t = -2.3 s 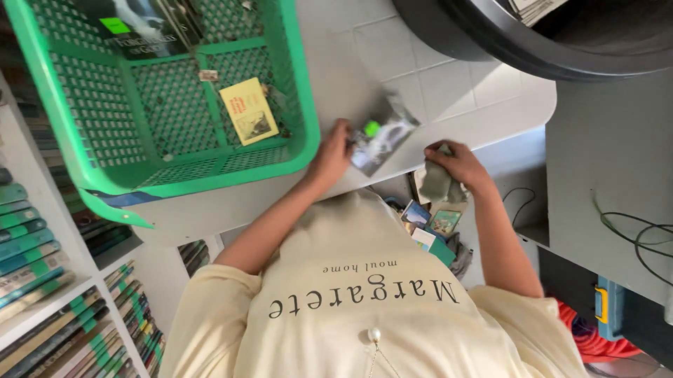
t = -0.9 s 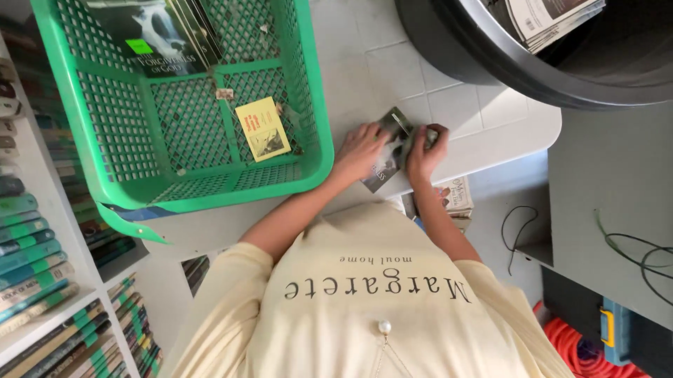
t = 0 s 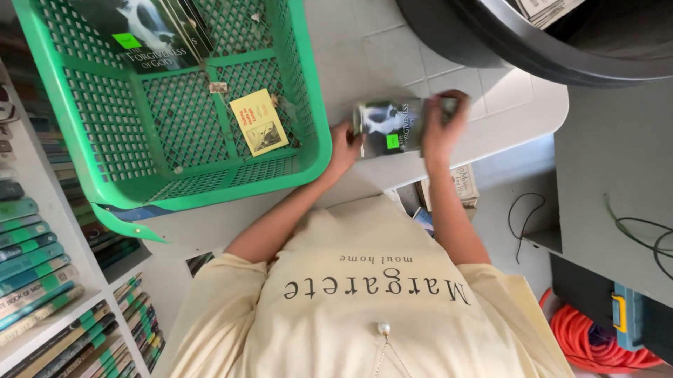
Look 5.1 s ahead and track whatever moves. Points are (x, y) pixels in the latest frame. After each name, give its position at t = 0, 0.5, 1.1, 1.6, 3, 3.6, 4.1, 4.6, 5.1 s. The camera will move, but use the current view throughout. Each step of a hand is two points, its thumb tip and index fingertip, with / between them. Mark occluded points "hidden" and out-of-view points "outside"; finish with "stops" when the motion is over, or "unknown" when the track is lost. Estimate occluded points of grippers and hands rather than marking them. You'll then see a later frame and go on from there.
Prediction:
grey-green cleaning cloth: (446, 108) (426, 86) (389, 142) (377, 162) (385, 124) (438, 160) (364, 137) (370, 141) (420, 128)
dark Forgiveness of God booklet: (391, 128) (384, 143) (382, 138) (382, 129) (371, 145) (405, 153) (385, 143) (378, 129) (388, 142)
left hand: (365, 136)/(355, 138) (356, 155)/(349, 151) (356, 148)/(351, 156) (358, 171)/(361, 169) (351, 170)/(345, 164) (394, 167)/(386, 140) (354, 152)/(348, 148) (348, 144)/(341, 146) (364, 161)/(362, 163)
right hand: (431, 101)/(438, 98) (418, 82)/(439, 71) (382, 137)/(389, 130) (374, 159)/(378, 146) (376, 129)/(379, 113) (424, 159)/(425, 152) (363, 128)/(371, 117) (355, 138)/(372, 126) (416, 113)/(420, 110)

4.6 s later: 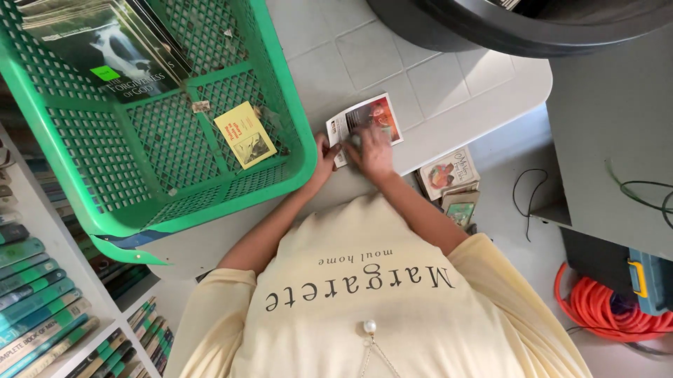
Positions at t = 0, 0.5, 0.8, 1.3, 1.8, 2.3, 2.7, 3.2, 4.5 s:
grey-green cleaning cloth: (356, 141) (401, 122) (440, 176) (476, 186) outside outside outside (501, 36) outside
dark Forgiveness of God booklet: (364, 128) (371, 140) (398, 146) (418, 150) outside outside outside outside outside
left hand: (336, 147)/(330, 149) (352, 161)/(351, 164) (386, 172)/(380, 180) (382, 194)/(376, 191) outside outside outside outside outside/(472, 3)
right hand: (342, 140)/(356, 126) (395, 108)/(399, 105) (440, 131)/(440, 134) (468, 154)/(469, 145) outside outside outside (474, 31)/outside outside

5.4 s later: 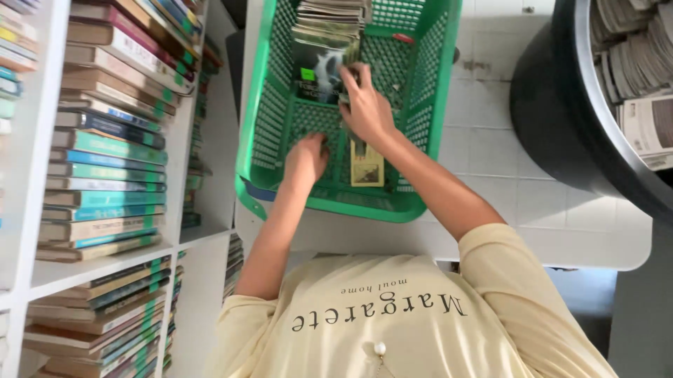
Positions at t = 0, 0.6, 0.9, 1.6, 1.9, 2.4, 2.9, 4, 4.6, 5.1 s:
grey-green cleaning cloth: (347, 97) (321, 109) (429, 187) (453, 198) (532, 162) (491, 185) (551, 225) (499, 199) (474, 212) (504, 181)
dark Forgiveness of God booklet: (322, 73) (299, 71) (386, 141) (488, 202) (482, 210) (480, 216) (467, 215) (494, 195) (499, 218) (485, 223)
left hand: (331, 150)/(330, 140) (323, 141)/(312, 119) (345, 150)/(341, 136) (442, 215)/(444, 185) (449, 222)/(440, 194) (445, 223)/(438, 200) (473, 204)/(508, 191) (462, 199)/(456, 202) (466, 237)/(462, 238) (460, 241)/(460, 240)
right hand: (346, 104)/(341, 67) (312, 89)/(318, 79) (438, 148)/(448, 149) (454, 202)/(464, 189) (496, 153)/(508, 144) (475, 186)/(489, 172) (558, 210)/(571, 205) (481, 199)/(490, 189) (472, 211)/(477, 201) (489, 186)/(502, 174)

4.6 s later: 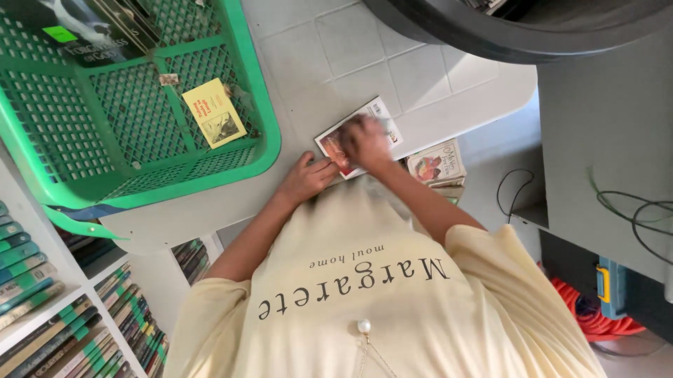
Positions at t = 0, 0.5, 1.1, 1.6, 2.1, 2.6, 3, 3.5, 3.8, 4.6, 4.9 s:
grey-green cleaning cloth: (350, 136) (373, 89) (429, 126) (303, 133) (337, 118) (503, 126) outside outside outside (259, 8) (188, 10)
dark Forgiveness of God booklet: (359, 138) (351, 147) (350, 148) (335, 125) (327, 130) (405, 115) outside outside outside outside outside
left hand: (337, 170)/(336, 172) (337, 175)/(337, 174) (349, 134)/(354, 98) (320, 152)/(312, 164) (310, 142)/(308, 171) (354, 148)/(351, 152) outside outside outside outside (125, 19)/outside
right hand: (348, 136)/(348, 123) (361, 101)/(367, 82) (423, 109)/(439, 100) (300, 126)/(297, 106) (329, 122)/(327, 112) (488, 99)/(489, 67) outside outside outside outside outside

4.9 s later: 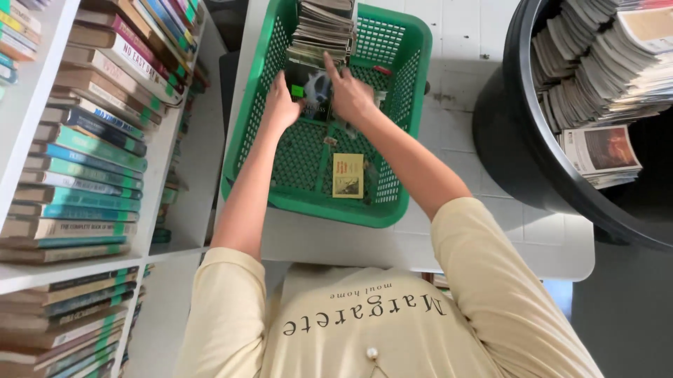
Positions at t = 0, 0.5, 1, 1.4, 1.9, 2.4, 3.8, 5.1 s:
grey-green cleaning cloth: (357, 118) (336, 119) (320, 116) (430, 202) outside outside outside (420, 271)
dark Forgiveness of God booklet: (309, 90) (313, 83) (300, 87) (446, 158) outside outside outside (477, 280)
left hand: (305, 103)/(281, 72) (309, 102)/(281, 71) (307, 106)/(301, 88) (392, 160)/(401, 119) outside/(535, 367) outside (455, 373)/(460, 357) (420, 283)/(414, 261)
right hand: (343, 94)/(326, 49) (333, 93)/(334, 92) (312, 88)/(319, 81) (424, 175)/(432, 174) outside outside outside (424, 258)/(429, 255)

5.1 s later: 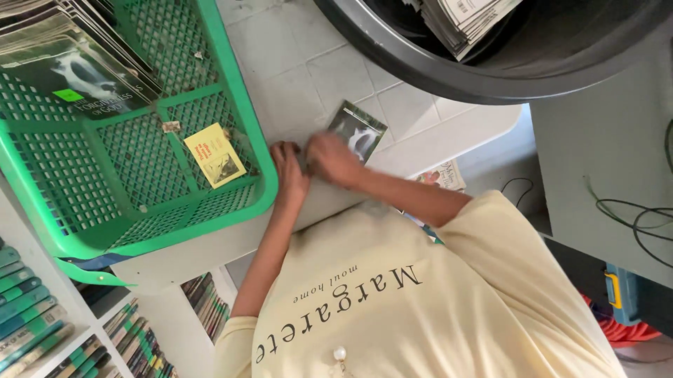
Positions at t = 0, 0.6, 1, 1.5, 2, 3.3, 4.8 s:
grey-green cleaning cloth: (313, 160) (412, 160) (402, 147) (351, 117) (428, 131) (380, 129) (349, 154)
dark Forgiveness of God booklet: (347, 142) (346, 160) (359, 151) (336, 163) (340, 154) (336, 171) (324, 165)
left hand: (322, 172)/(301, 152) (354, 133)/(365, 121) (326, 154)/(317, 154) (303, 170)/(298, 170) (319, 189)/(319, 192) (318, 205)/(317, 204) (299, 181)/(296, 183)
right hand: (312, 144)/(316, 138) (404, 148)/(412, 143) (395, 135)/(404, 126) (346, 125)/(341, 109) (423, 114)/(434, 110) (368, 132)/(373, 123) (345, 159)/(344, 143)

